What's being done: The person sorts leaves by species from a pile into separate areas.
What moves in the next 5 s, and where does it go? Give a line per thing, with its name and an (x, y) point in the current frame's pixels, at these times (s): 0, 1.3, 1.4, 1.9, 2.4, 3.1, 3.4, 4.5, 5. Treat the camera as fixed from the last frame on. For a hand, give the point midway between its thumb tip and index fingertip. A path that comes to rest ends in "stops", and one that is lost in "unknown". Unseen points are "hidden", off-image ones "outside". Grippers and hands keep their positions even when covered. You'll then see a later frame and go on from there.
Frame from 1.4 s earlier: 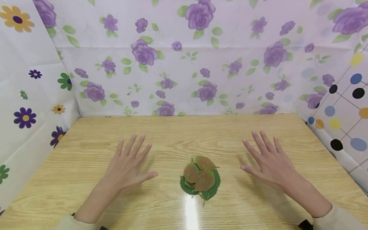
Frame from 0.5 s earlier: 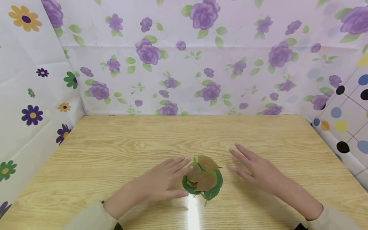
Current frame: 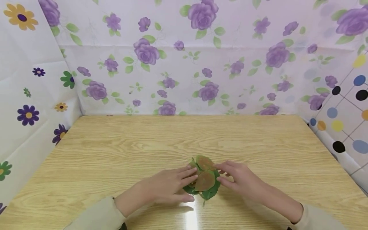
orange-brown leaf: (205, 180) (209, 177) (211, 173) (233, 143) (246, 134) (265, 133) stops
left hand: (193, 184) (193, 190) (194, 190) (194, 189) (194, 187) (193, 185) (193, 185) (192, 179) (191, 176)
right hand: (213, 172) (211, 169) (213, 166) (233, 137) (244, 128) (265, 127) (269, 128) stops

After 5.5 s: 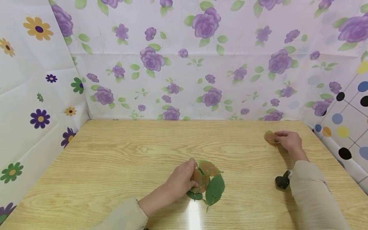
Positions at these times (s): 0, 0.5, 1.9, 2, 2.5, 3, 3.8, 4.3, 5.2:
orange-brown leaf: (198, 176) (198, 177) (204, 140) (210, 138) (229, 136) (236, 129) (253, 136) stops
left hand: (194, 177) (194, 175) (200, 136) (204, 135) (223, 134) (230, 128) (243, 134) (245, 136) (243, 125)

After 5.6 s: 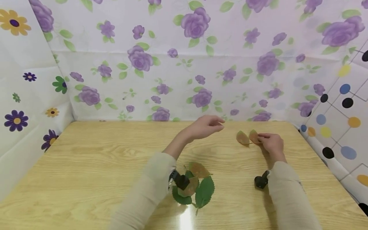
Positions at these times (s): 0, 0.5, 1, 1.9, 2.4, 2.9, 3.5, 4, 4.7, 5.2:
left hand: (221, 125) (200, 159) (190, 178) (186, 193) stops
right hand: (255, 135) (255, 135) (255, 135) (255, 135) (256, 135) (259, 133) (249, 125) (209, 151) (193, 165) (195, 166)

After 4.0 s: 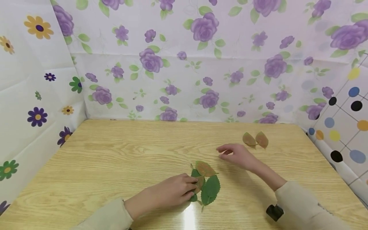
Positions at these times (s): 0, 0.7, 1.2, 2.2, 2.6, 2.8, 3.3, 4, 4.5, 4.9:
orange-brown leaf: (205, 169) (201, 167) (203, 167) (203, 163) (213, 146) (221, 140) (231, 136) (237, 137) stops
right hand: (216, 151) (200, 164) (201, 165) (205, 156) (213, 141) (222, 134) (232, 131) (238, 133) stops

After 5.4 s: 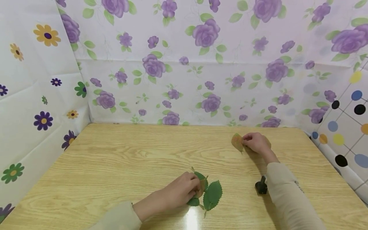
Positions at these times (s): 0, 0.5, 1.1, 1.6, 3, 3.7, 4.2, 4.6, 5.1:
reddish-brown pointed leaf: (201, 188) (196, 187) (192, 182) (194, 167) (218, 140) (224, 142) stops
left hand: (194, 190) (195, 184) (192, 175) (190, 162) (212, 138) (218, 142) stops

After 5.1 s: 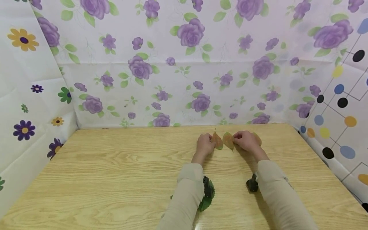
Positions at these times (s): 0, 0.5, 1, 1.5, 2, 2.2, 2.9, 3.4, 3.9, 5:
left hand: (210, 141) (211, 140) (212, 141) (211, 149) (197, 177) (191, 182) (188, 185) (187, 186) (188, 183) (188, 179)
right hand: (230, 138) (229, 138) (229, 138) (229, 138) (230, 138) (229, 138) (229, 134) (214, 157) (206, 189) (204, 196)

